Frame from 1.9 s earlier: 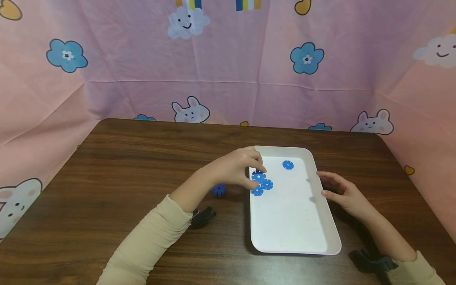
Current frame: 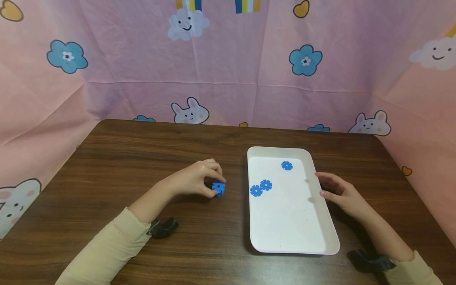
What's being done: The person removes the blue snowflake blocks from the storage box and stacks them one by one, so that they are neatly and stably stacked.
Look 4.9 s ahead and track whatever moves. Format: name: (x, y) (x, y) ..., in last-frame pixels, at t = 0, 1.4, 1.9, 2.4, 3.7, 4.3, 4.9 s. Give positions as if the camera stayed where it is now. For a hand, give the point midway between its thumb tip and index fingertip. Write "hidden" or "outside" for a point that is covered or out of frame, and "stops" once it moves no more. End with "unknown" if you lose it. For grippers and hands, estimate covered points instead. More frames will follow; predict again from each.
left hand: (214, 189) (214, 189) (214, 189) (225, 185) (276, 169) (279, 165) (280, 165)

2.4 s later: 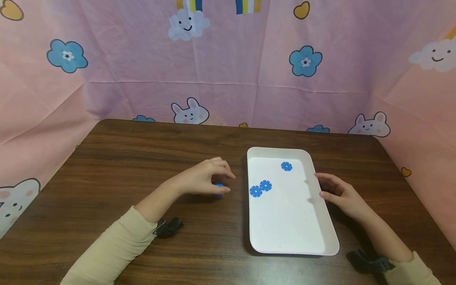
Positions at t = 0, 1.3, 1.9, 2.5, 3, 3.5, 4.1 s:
left hand: (225, 185) (276, 170) (279, 166) (280, 165) (281, 168) (281, 172) (279, 176)

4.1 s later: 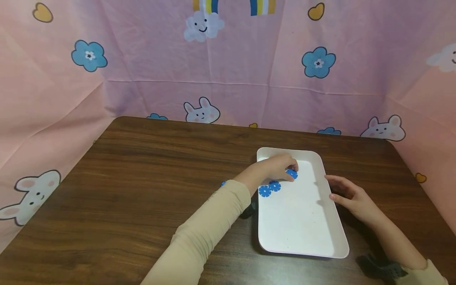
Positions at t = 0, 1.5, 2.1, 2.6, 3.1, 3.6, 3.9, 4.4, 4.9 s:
blue snowflake block: (291, 174) (298, 171) (296, 174) (289, 180) (272, 180) (256, 180) (245, 179) (233, 181) (231, 185)
left hand: (288, 176) (294, 173) (292, 178) (285, 182) (269, 183) (253, 183) (243, 182) (230, 184) (227, 186)

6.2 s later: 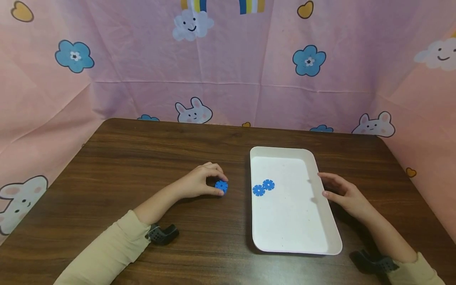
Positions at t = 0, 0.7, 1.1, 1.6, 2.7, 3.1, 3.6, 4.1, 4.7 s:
left hand: (219, 188) (219, 189) (219, 188) (229, 181) (265, 180) (266, 182) (264, 186) stops

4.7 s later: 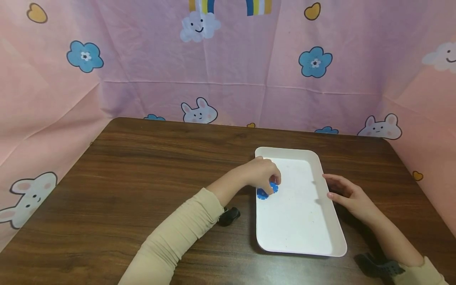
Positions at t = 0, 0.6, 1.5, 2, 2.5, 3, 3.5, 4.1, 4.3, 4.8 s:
blue snowflake block: (273, 188) (273, 184) (270, 177) (264, 175) (250, 175) (239, 178) (229, 182) (225, 185) stops
left hand: (269, 189) (269, 187) (266, 180) (260, 178) (246, 178) (233, 180) (225, 185) (222, 187) stops

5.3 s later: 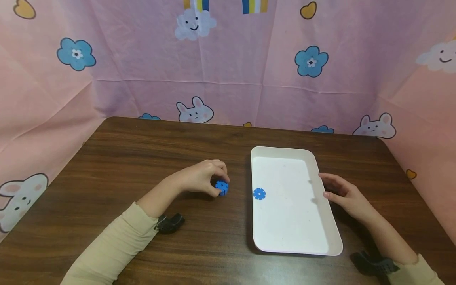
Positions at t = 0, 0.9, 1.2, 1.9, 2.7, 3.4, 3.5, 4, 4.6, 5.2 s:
left hand: (218, 188) (227, 185) (239, 187) (259, 190) (254, 196) (254, 197) (254, 197) (254, 196) stops

